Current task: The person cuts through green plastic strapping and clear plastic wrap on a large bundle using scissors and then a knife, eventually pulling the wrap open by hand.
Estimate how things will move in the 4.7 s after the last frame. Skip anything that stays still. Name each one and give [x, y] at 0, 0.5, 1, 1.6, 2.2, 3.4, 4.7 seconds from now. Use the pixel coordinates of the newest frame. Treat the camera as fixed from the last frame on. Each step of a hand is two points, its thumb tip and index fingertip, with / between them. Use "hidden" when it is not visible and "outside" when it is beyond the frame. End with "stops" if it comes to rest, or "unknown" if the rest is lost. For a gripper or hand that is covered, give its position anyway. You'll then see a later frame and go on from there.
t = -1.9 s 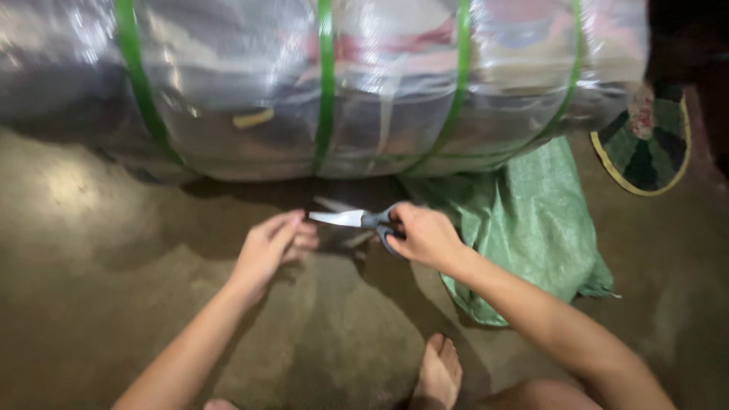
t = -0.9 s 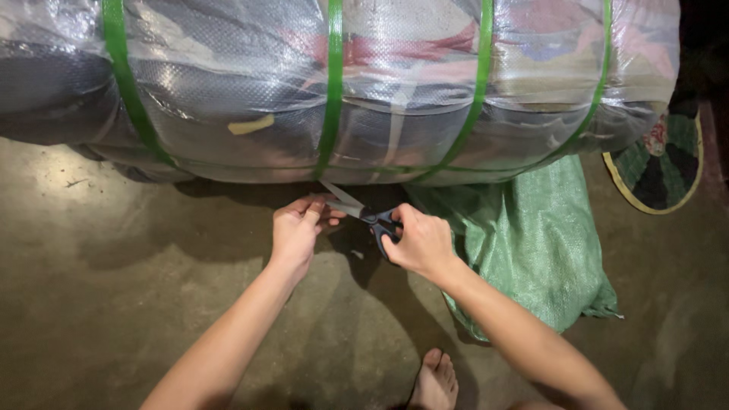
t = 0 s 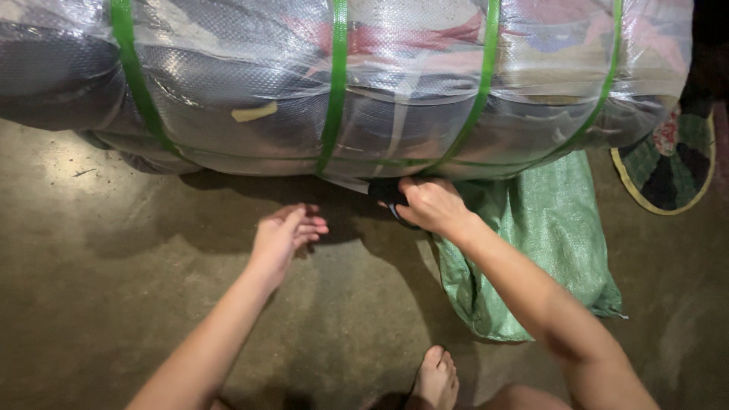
black-handled scissors: [374, 189] [367, 216] [297, 243] [262, 220] [251, 201] [251, 193] [234, 190]
left hand: [301, 208]/[314, 209] [310, 213]/[310, 209] [296, 276]/[291, 245] [225, 247]/[242, 221] [202, 231]/[221, 204] [212, 214]/[227, 193] [237, 189]/[171, 160]
right hand: [392, 206]/[409, 194] [375, 230]/[396, 216] [310, 292]/[299, 261] [262, 242]/[255, 232] [249, 219]/[237, 203] [254, 208]/[251, 204] [347, 187]/[337, 190]

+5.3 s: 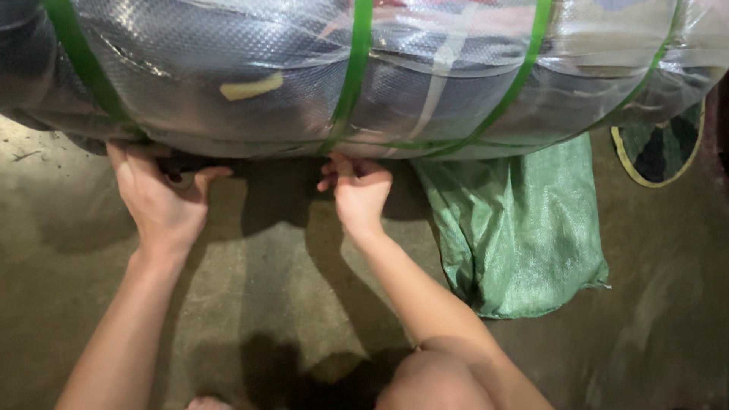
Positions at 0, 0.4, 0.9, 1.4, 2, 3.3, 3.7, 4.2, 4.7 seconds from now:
black-handled scissors: [211, 163] [211, 155] [219, 157] [225, 156] [244, 158] [247, 154] [253, 156] [260, 157] [263, 158]
left hand: [227, 161]/[151, 122] [227, 154]/[160, 124] [236, 152]/[171, 118] [225, 153]/[187, 119] [240, 164]/[192, 129] [240, 162]/[205, 147] [219, 174]/[203, 173] [239, 193]/[222, 191] [220, 208]/[217, 203]
right hand: [337, 153]/[330, 159] [334, 147]/[327, 155] [336, 150]/[329, 161] [337, 149]/[329, 160] [338, 148]/[331, 156] [297, 194]/[304, 157] [227, 173]/[215, 158] [229, 180]/[209, 159] [231, 183]/[210, 154]

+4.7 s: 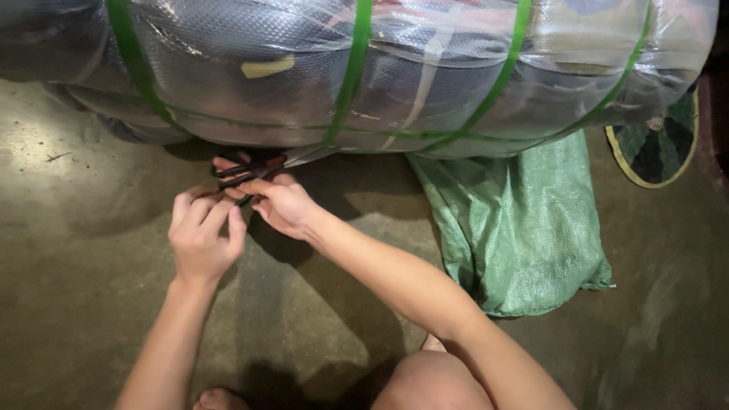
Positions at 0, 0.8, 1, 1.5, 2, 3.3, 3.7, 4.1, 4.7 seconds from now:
left hand: [235, 208]/[234, 202] [237, 191]/[235, 171] [241, 194]/[243, 167] [250, 173]/[242, 166] [244, 165]/[238, 162] [241, 159]/[233, 162] [244, 157]/[239, 163] [244, 165]/[241, 173] [239, 162]/[237, 169]
right hand: [246, 186]/[227, 159] [259, 189]/[251, 192] [253, 189]/[240, 184] [257, 177]/[242, 179] [268, 239]/[254, 214] [331, 327]/[307, 315] [330, 327]/[308, 317] [331, 323]/[310, 314] [333, 310]/[313, 301]

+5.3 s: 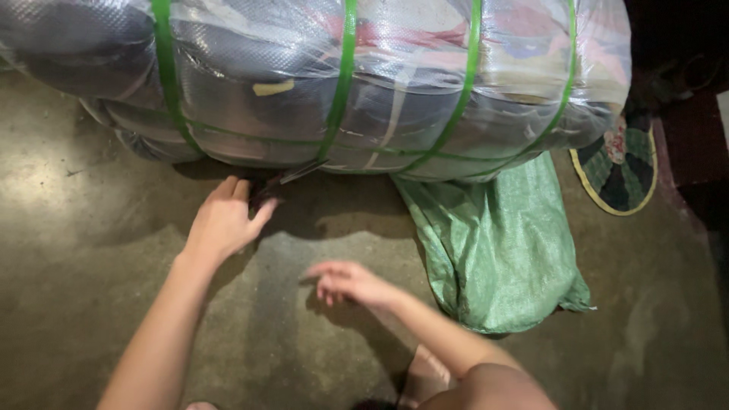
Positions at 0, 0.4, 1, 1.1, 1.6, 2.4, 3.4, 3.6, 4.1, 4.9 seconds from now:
left hand: [269, 204]/[244, 200] [253, 207]/[251, 177] [254, 224]/[248, 181] [255, 221]/[248, 182] [247, 211]/[249, 197] [247, 213]/[249, 190] [242, 210]/[241, 186] [242, 201]/[241, 183] [241, 208]/[242, 194] [244, 207]/[243, 189]
right hand: [322, 282]/[307, 275] [312, 197]/[307, 187] [269, 205]/[266, 204] [255, 197]/[251, 201] [247, 182]/[251, 196] [257, 181]/[253, 193] [252, 180]/[239, 183] [253, 172]/[249, 179] [250, 176]/[246, 178] [252, 179]/[248, 186]

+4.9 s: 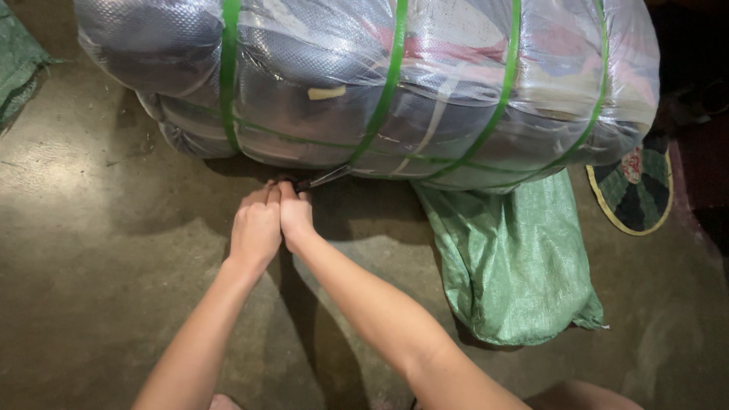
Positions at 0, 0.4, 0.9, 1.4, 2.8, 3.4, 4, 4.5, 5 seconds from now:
black-handled scissors: [305, 184] [306, 187] [304, 186] [289, 181] [285, 182] [283, 191] [284, 175] stops
left hand: [276, 207]/[276, 190] [276, 209]/[277, 190] [274, 210]/[274, 197] [199, 211]/[196, 201] [181, 201]/[176, 195] [168, 196]/[168, 189] [148, 209]/[148, 202] [133, 214]/[133, 206] [127, 215]/[126, 211]
right hand: [282, 181]/[277, 187] [283, 183]/[273, 189] [280, 184]/[274, 191] [271, 179]/[272, 192] [263, 171]/[241, 174] [262, 184]/[238, 189] [273, 156]/[243, 166] [275, 165]/[256, 180] [276, 161]/[251, 179]

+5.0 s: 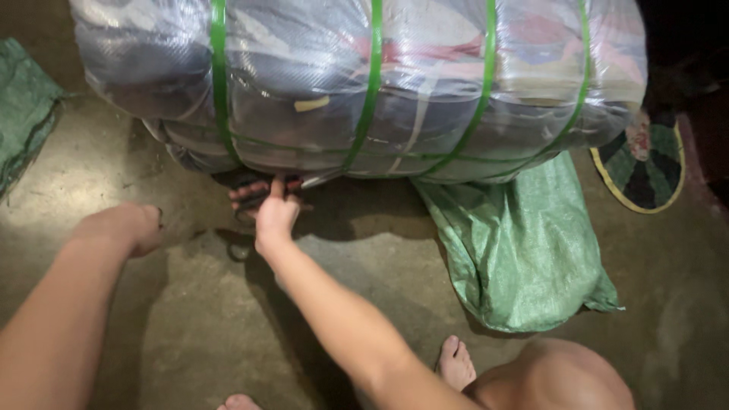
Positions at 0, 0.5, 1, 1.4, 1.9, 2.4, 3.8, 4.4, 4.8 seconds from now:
black-handled scissors: [294, 186] [293, 191] [294, 193] [293, 190] [290, 188] [297, 187] [359, 204] [332, 220] [300, 198]
left hand: [151, 233]/[150, 229] [169, 226]/[166, 221] [175, 224]/[171, 215] [174, 220]/[173, 214] [203, 216]/[205, 208] [192, 217]/[192, 210] [207, 210]/[205, 201] [201, 213]/[200, 203] [196, 215]/[195, 206]
right hand: [281, 171]/[259, 191] [274, 185]/[262, 195] [274, 192]/[263, 198] [270, 190]/[263, 192] [276, 183]/[258, 194] [274, 183]/[261, 197] [358, 223]/[372, 231] [317, 234]/[320, 250] [280, 197]/[266, 212]

